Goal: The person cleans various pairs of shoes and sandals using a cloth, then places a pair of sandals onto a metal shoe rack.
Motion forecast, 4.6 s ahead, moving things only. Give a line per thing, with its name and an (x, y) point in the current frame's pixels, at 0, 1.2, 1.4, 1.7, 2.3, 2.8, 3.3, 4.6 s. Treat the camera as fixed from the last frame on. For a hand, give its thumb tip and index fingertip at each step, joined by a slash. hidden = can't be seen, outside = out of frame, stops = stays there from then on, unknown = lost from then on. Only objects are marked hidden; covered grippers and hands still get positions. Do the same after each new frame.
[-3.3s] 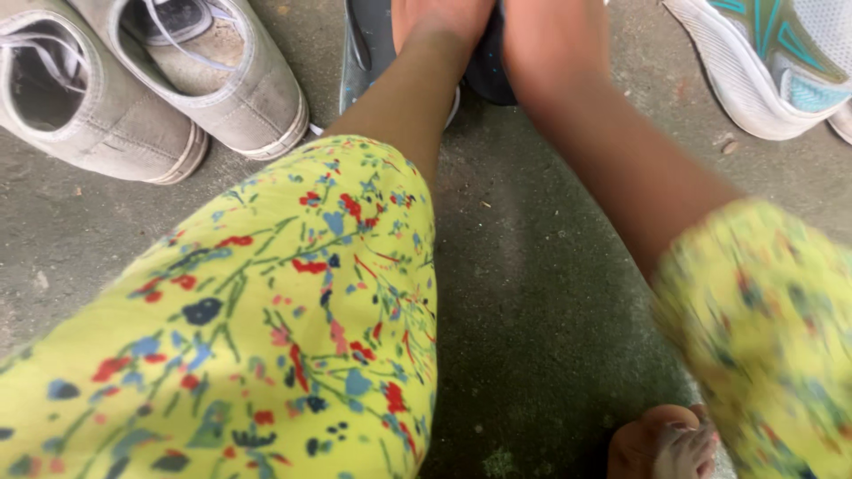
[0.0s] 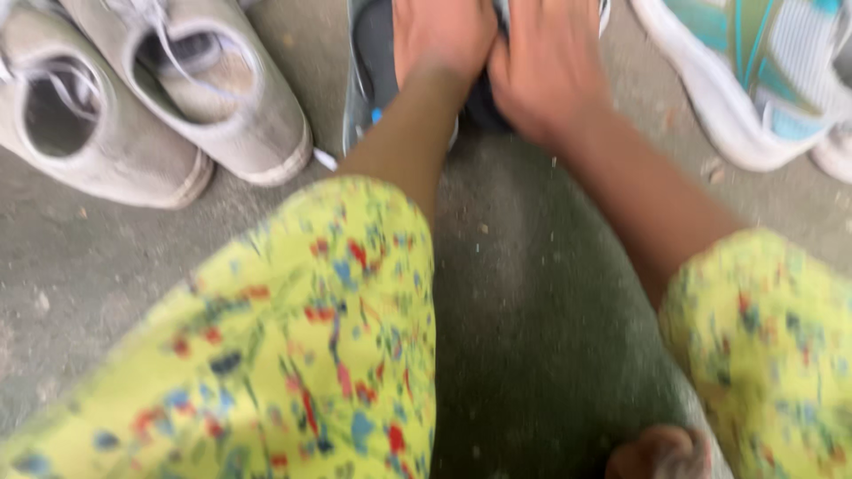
small grey cloth: hidden (507, 70) (483, 127) outside outside outside outside outside
left hand: (482, 1)/outside outside outside outside outside outside outside outside
right hand: (509, 46)/(518, 7) (508, 117)/(493, 93) (518, 157)/(486, 125) outside outside outside outside outside

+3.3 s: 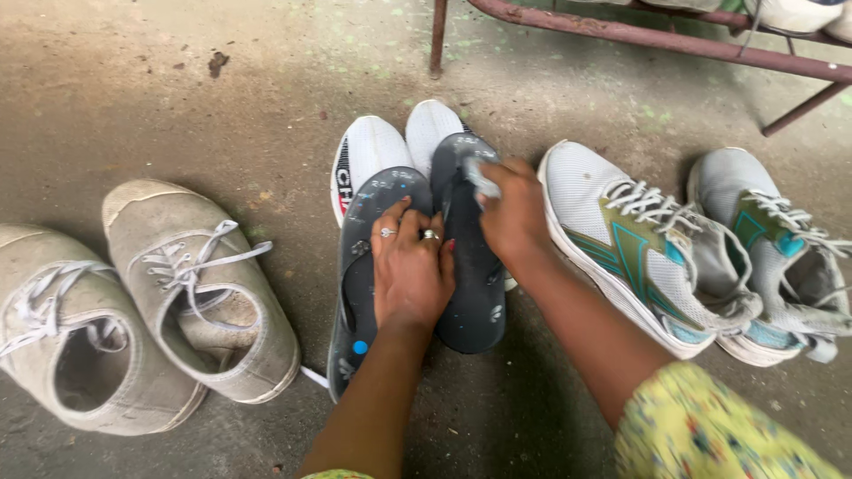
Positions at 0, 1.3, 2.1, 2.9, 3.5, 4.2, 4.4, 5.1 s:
small grey cloth: (481, 178) (467, 163) (464, 178) (457, 240) (464, 238) (465, 224) (463, 219) (465, 262)
left hand: (445, 244)/(439, 219) (443, 230)/(437, 209) (445, 242)/(436, 226) (428, 241)/(435, 225) stops
right hand: (489, 199)/(484, 169) (489, 183)/(473, 161) (487, 207)/(470, 176) (462, 279)/(448, 250) (478, 281)/(448, 248) (476, 264)/(456, 235) (476, 267)/(455, 241) (466, 310)/(450, 276)

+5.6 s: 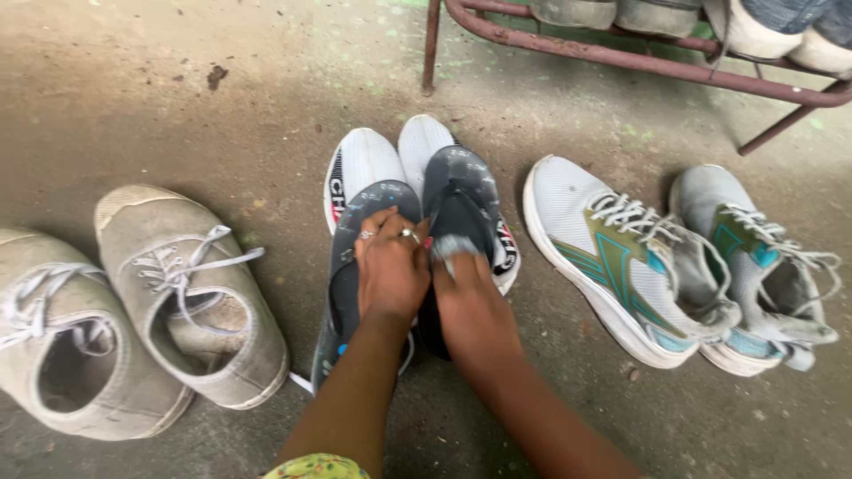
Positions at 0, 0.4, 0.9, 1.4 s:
small grey cloth: (453, 249) (453, 238) (463, 267) (462, 246)
right hand: (455, 296)/(444, 269) (462, 274)/(448, 252) (467, 313)/(448, 276) (452, 289)/(451, 277)

